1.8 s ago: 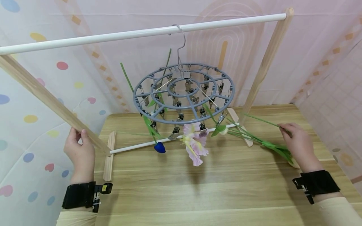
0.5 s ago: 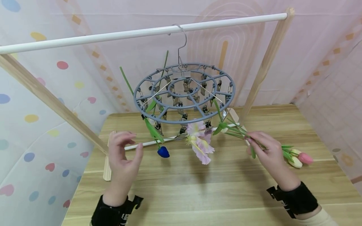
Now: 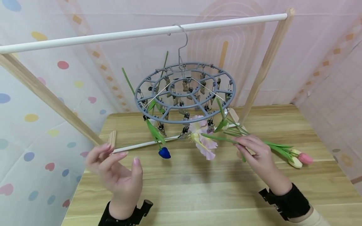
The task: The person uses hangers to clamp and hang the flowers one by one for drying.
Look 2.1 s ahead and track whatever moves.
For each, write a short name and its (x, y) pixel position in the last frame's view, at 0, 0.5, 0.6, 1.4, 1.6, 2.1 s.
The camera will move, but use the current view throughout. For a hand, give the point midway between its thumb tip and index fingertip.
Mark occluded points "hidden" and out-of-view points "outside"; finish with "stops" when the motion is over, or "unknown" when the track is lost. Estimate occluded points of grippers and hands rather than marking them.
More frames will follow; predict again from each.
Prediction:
pale pink tulip: (236, 143) (218, 150) (215, 153) (192, 157) (188, 155) (184, 153)
left hand: (122, 155) (171, 160) (178, 157) (185, 156) (181, 153) (180, 152)
right hand: (225, 143) (213, 149) (210, 151) (198, 156) (199, 158) (205, 147)

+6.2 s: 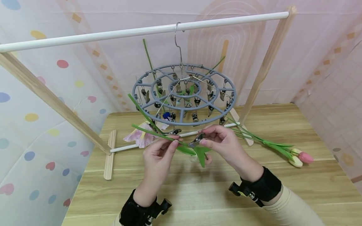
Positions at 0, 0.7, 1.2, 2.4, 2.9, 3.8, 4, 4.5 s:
pale pink tulip: (176, 141) (175, 141) (175, 141) (172, 140) (168, 141) (176, 138) stops
deep pink tulip: (270, 144) (270, 144) (270, 144) (270, 144) (270, 144) (270, 144) (270, 144) (267, 159)
left hand: (170, 140) (169, 140) (168, 140) (164, 139) (156, 140) (95, 126) (77, 120) (86, 107)
right hand: (193, 138) (193, 139) (192, 140) (190, 137) (198, 140) (241, 140) (247, 143) (253, 152)

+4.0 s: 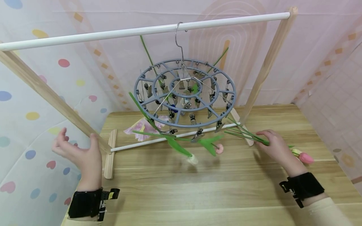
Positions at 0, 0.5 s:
deep pink tulip: (266, 142) (268, 150)
left hand: (73, 130) (78, 115)
right hand: (247, 138) (253, 146)

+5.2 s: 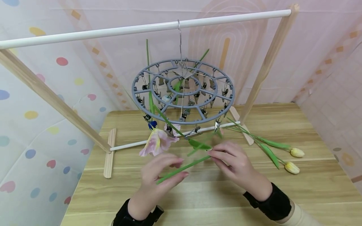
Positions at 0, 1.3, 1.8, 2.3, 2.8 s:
deep pink tulip: (206, 158) (191, 163) (185, 160) stops
left hand: (177, 168) (184, 162) (179, 159) (177, 159) (175, 159)
right hand: (201, 155) (196, 161) (207, 149) (233, 94) (223, 99)

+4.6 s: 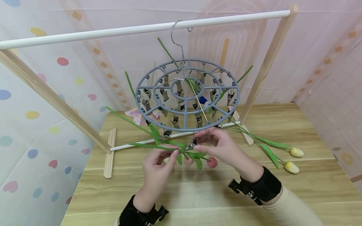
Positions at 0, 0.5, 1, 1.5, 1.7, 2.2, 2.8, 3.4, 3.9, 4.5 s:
round gray clip hanger: (187, 94) (179, 92) (186, 93) (183, 93) stops
deep pink tulip: (175, 150) (172, 144) (172, 144) (172, 143) (172, 143) (171, 143) (173, 144) (173, 144) (184, 145) (205, 134)
left hand: (169, 150) (166, 145) (165, 145) (166, 144) (166, 144) (166, 144) (168, 145) (167, 145) (167, 146) (176, 167)
right hand: (187, 142) (187, 142) (188, 141) (188, 141) (188, 141) (187, 141) (187, 141) (187, 142) (201, 138) (220, 133)

